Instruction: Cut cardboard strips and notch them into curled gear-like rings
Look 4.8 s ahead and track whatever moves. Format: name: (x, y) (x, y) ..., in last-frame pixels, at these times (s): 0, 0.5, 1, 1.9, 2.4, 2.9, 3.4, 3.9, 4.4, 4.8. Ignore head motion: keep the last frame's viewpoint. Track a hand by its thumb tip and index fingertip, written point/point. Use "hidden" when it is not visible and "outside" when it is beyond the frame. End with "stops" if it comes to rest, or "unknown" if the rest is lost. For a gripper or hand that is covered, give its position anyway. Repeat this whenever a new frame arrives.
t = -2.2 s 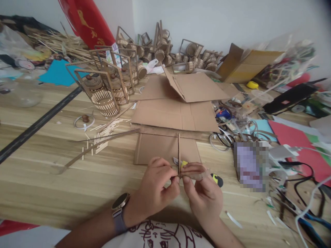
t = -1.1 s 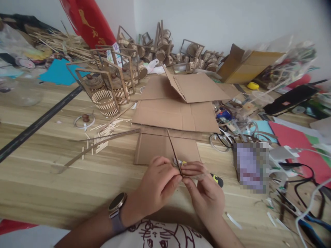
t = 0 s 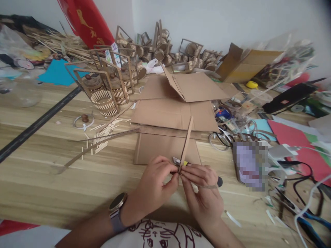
narrow corrugated cardboard strip: (180, 168) (180, 170) (166, 152) (169, 156) (170, 156) (170, 155) (179, 167) (182, 171) (181, 171) (183, 174)
black and yellow utility knife: (195, 169) (195, 169) (191, 168) (189, 175) (190, 175) (188, 166) (192, 166) stops
left hand: (174, 172)/(179, 176) (175, 174)/(180, 181) (165, 157)/(166, 163) (164, 161)/(167, 164) (166, 160)/(168, 164) (167, 160)/(169, 165) (175, 169)/(179, 176) (180, 175)/(183, 179) (183, 177)/(181, 180) (183, 179)/(182, 186)
right hand: (184, 174)/(181, 173) (185, 176)/(183, 175) (186, 168)/(184, 160) (184, 173)/(176, 169) (184, 172)/(174, 169) (183, 165)/(181, 155) (179, 171)/(178, 166) (184, 175)/(183, 176) (186, 174)/(182, 173) (187, 175)/(185, 177)

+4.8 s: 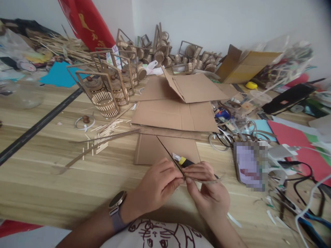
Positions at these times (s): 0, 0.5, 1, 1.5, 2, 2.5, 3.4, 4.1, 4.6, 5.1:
narrow corrugated cardboard strip: (183, 174) (183, 174) (179, 170) (181, 174) (181, 170) (180, 171) (180, 170) (177, 172) (178, 174) (176, 171)
left hand: (183, 178)/(182, 186) (185, 180)/(181, 183) (175, 172)/(176, 182) (177, 175)/(177, 186) (181, 173)/(179, 181) (177, 174)/(176, 185) (177, 171)/(178, 180) (171, 174)/(172, 185) (174, 175)/(175, 183) (170, 171)/(172, 179)
right hand: (187, 175)/(184, 177) (188, 176)/(185, 176) (184, 176)/(179, 177) (188, 175)/(184, 177) (188, 177)/(184, 177) (185, 176)/(182, 177) (184, 176)/(181, 176) (183, 177)/(179, 178) (186, 177)/(183, 179) (182, 178)/(177, 179)

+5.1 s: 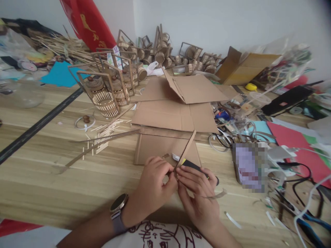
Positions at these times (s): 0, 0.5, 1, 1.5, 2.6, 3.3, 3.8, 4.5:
right hand: (182, 178)/(177, 179) (186, 179)/(183, 181) (183, 177)/(179, 178) (183, 180)/(181, 181) (183, 177)/(179, 177) (189, 176)/(186, 178) (184, 178)/(180, 179) (187, 178)/(184, 180)

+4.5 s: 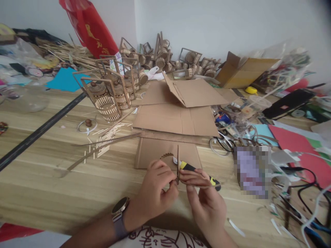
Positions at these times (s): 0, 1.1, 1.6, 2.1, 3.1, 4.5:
right hand: (187, 183)/(185, 185) (183, 183)/(178, 183) (185, 183)/(182, 185) (183, 183)/(178, 184) stops

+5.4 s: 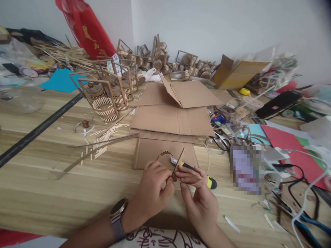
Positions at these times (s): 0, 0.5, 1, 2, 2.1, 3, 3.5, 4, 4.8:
narrow corrugated cardboard strip: (174, 175) (171, 165) (162, 156) (165, 157) (165, 156) (176, 170) (178, 176) (179, 174) (178, 177)
black and yellow utility knife: (191, 169) (189, 172) (188, 175) (186, 176) (185, 176) (184, 169) stops
left hand: (168, 177)/(170, 187) (167, 168)/(167, 179) (160, 159)/(161, 164) (162, 161)/(164, 165) (161, 160)/(163, 164) (170, 172)/(174, 174) (174, 177)/(177, 183) (178, 177)/(179, 182) (172, 177)/(175, 187)
right hand: (183, 181)/(179, 183) (179, 172)/(179, 166) (184, 174)/(177, 167) (181, 174)/(172, 168) (181, 174)/(172, 168) (177, 175)/(175, 168) (179, 177)/(177, 176) (183, 178)/(180, 179) (184, 178)/(180, 180)

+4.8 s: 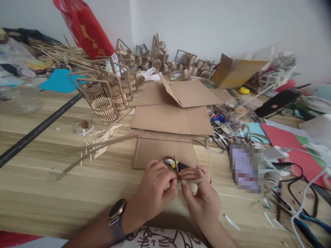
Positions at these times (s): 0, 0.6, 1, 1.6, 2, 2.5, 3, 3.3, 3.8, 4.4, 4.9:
left hand: (172, 177)/(175, 186) (176, 174)/(175, 183) (177, 175)/(175, 184) (177, 177)/(177, 184) (173, 178)/(173, 188) (173, 177)/(173, 187) (173, 176)/(175, 187) (172, 177)/(174, 186) (173, 175)/(174, 187) (175, 177)/(178, 187) (180, 181)/(179, 188)

